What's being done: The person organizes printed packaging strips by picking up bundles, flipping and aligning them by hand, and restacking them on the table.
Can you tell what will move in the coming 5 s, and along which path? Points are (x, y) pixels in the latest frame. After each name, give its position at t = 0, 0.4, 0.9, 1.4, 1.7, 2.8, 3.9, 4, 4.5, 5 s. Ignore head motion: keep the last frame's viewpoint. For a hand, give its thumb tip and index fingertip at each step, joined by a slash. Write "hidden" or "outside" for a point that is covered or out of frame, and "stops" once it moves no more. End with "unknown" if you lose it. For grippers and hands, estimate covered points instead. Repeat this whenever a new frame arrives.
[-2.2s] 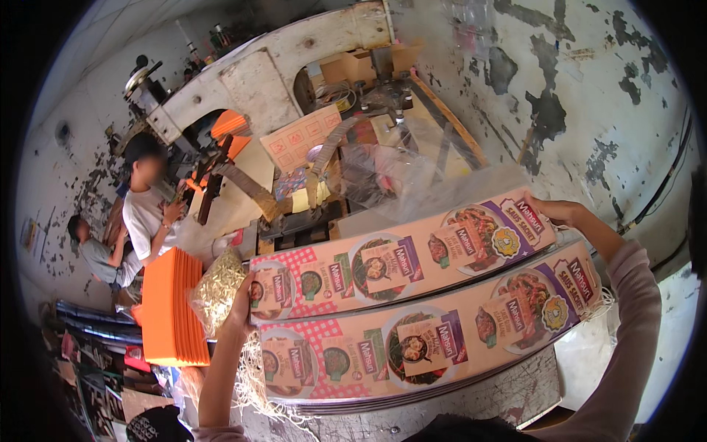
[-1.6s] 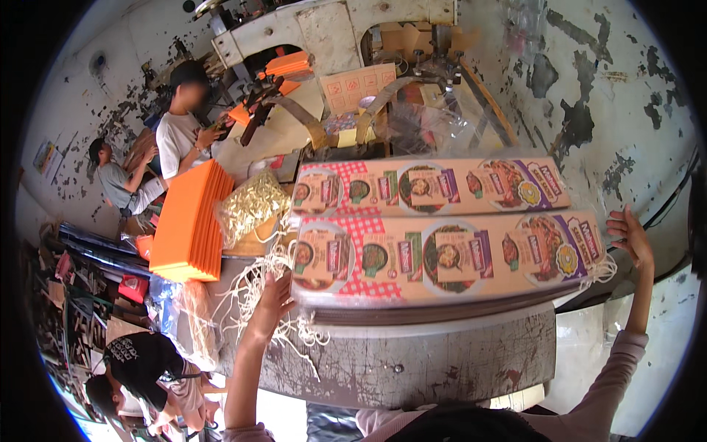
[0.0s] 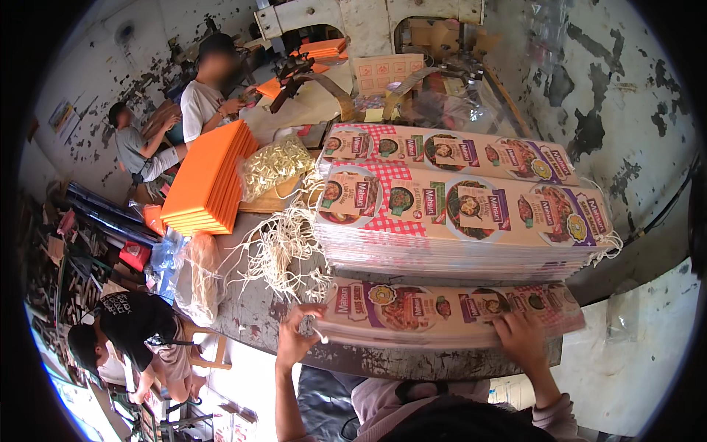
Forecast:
left hand: (321, 330)/(318, 313) (315, 299)/(313, 285) (321, 279)/(325, 268) (380, 290)/(383, 281) (393, 296)/(396, 287) (452, 310)/(459, 298) (323, 262)/(322, 245) (324, 261)/(324, 244) (329, 256)/(322, 253) (330, 253)/(322, 246)
right hand: (498, 336)/(498, 316) (475, 345)/(484, 322) (571, 290)/(568, 283) (591, 267)/(586, 258) (595, 265)/(590, 256) (594, 267)/(592, 258) (383, 303)/(375, 292) (379, 292)/(368, 276) (369, 271)/(360, 260) (371, 253)/(364, 230)

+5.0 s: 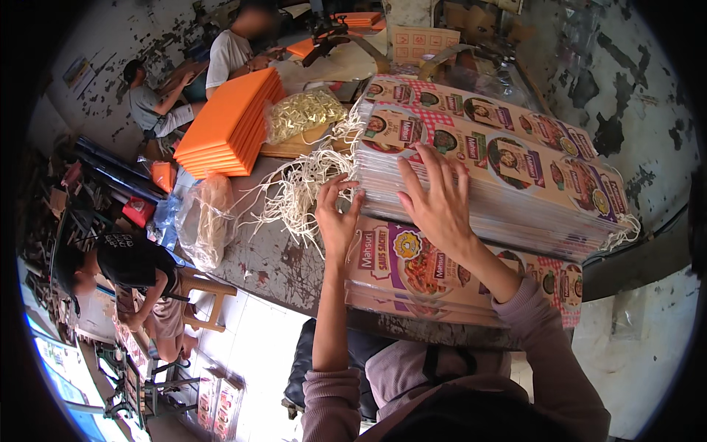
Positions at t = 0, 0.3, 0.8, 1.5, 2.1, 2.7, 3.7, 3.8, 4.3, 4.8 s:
left hand: (361, 193)/(353, 185) (358, 190)/(352, 185) (362, 188)/(355, 184) (364, 191)/(353, 185) (354, 189)/(354, 185) (358, 187)/(355, 183) (371, 202)/(366, 189) (373, 197)/(369, 187) (384, 194)/(375, 180) (350, 185)/(363, 184)
right hand: (408, 193)/(408, 163) (407, 190)/(407, 164) (412, 187)/(405, 164) (411, 188)/(402, 164) (385, 205)/(388, 205) (380, 201)/(378, 194) (389, 193)/(379, 154) (396, 188)/(386, 143) (410, 192)/(408, 131) (415, 191)/(409, 143)

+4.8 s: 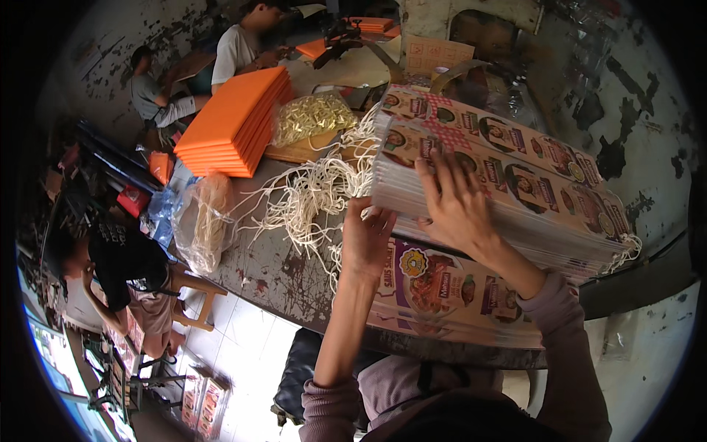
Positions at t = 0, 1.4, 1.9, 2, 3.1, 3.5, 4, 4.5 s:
bundle of printed packaging strips: (519, 190) (505, 273) (491, 300) (487, 319) (492, 335) (535, 191) (523, 113) (523, 113)
left hand: (362, 199)/(374, 199) (344, 281)/(332, 259) (332, 316)/(330, 301) (324, 323)/(323, 309) (329, 323)/(329, 314) (307, 167)/(309, 154) (375, 77)/(368, 91) (378, 78)/(368, 92)
right hand: (427, 209)/(427, 161) (609, 285)/(604, 272) (589, 335)/(595, 306) (592, 337)/(599, 304) (580, 346)/(587, 327) (635, 264)/(634, 246) (613, 150)/(602, 155) (605, 157)/(599, 175)

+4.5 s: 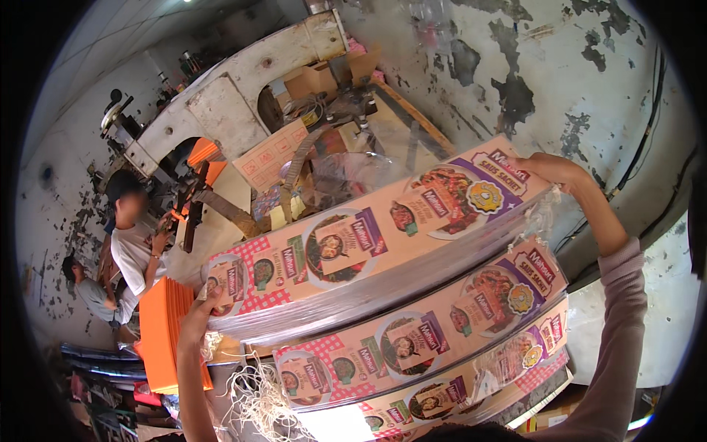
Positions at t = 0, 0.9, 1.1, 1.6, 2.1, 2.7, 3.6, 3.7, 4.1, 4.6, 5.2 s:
bundle of printed packaging strips: (359, 241) (378, 242) (359, 233) stops
bundle of printed packaging strips: (442, 398) (442, 398) (442, 398) (440, 411) (414, 327) stops
left hand: (217, 291)/(224, 295) (187, 310)/(210, 301) (207, 393)/(210, 378) outside (286, 380)/(269, 365) (265, 381)/(269, 367) (250, 421)/(246, 413) (250, 421)/(246, 413) (254, 425)/(254, 419) (476, 385)/(479, 361) (343, 404)/(354, 375)
right hand: (510, 163)/(512, 181) (551, 155)/(538, 171) (586, 230)/(575, 224) (578, 313)/(575, 320) (552, 236)/(552, 236) (566, 240)/(557, 241) (560, 300)/(549, 290) (561, 302)/(550, 292) (562, 305)/(553, 294) (558, 305)/(558, 296) (569, 300)/(567, 296)

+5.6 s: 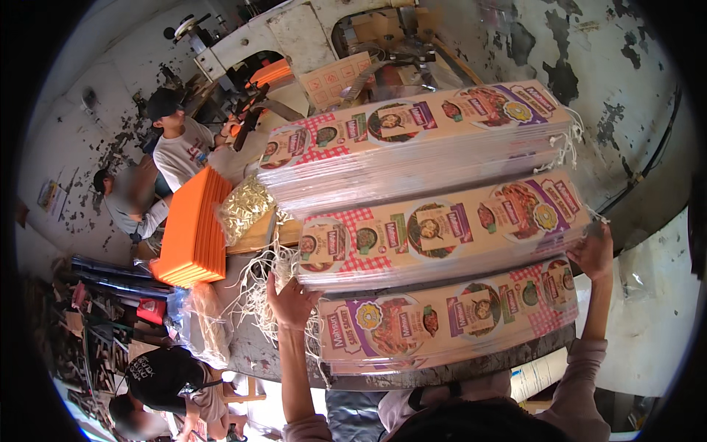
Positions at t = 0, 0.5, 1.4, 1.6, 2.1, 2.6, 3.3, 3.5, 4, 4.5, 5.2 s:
bundle of printed packaging strips: (442, 230) (442, 237) (458, 306) (457, 330) (453, 341) (454, 342) (459, 311) (456, 275) (404, 94) (402, 99) (394, 107)
left hand: (267, 274)/(304, 270) (302, 246)/(313, 250) (307, 353)/(305, 324) (308, 366)/(299, 329) (321, 371)/(312, 350) (320, 365)/(313, 348) (326, 360)/(325, 336) (266, 328)/(257, 288) (240, 124)/(249, 132) (250, 122)/(256, 136) (232, 127)/(239, 149)
right hand: (605, 219)/(575, 225) (575, 213)/(565, 220) (585, 327)/(586, 297) (599, 302)/(602, 285) (598, 291)/(596, 268) (596, 305)/(598, 280) (597, 311)/(600, 278) (624, 269)/(628, 226) (559, 63)/(549, 71) (551, 62)/(545, 74) (549, 67)/(546, 92)

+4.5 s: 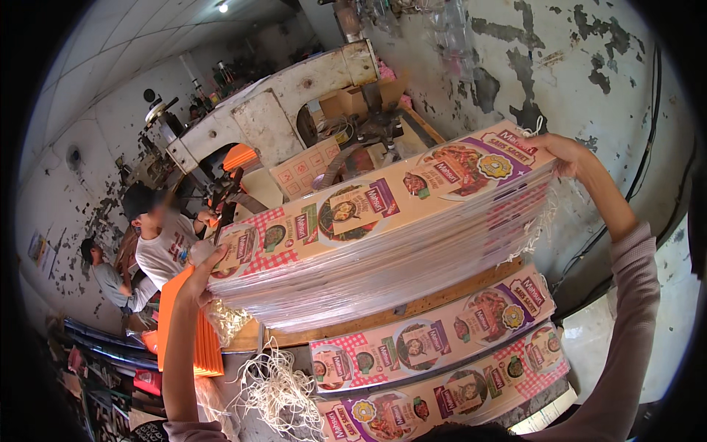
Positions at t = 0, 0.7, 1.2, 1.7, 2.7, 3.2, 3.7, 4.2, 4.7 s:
bundle of printed packaging strips: (370, 206) (363, 211) (368, 218) (375, 212) (369, 220) (372, 218) (376, 216) (374, 208) (374, 208)
left hand: (224, 246)/(232, 252) (209, 245)/(219, 259) (203, 257)/(228, 248) (207, 256)/(231, 246) (208, 249)/(231, 243) (216, 252)/(230, 245) (207, 252)/(222, 246) (201, 316)/(191, 304) (315, 355)/(309, 348)
right hand: (522, 138)/(515, 149) (519, 143)/(517, 164) (549, 129)/(520, 153) (567, 136)/(529, 156) (527, 112)/(512, 132) (521, 128)/(510, 137) (548, 126)/(534, 132) (589, 184)/(575, 188) (542, 269)/(532, 281)

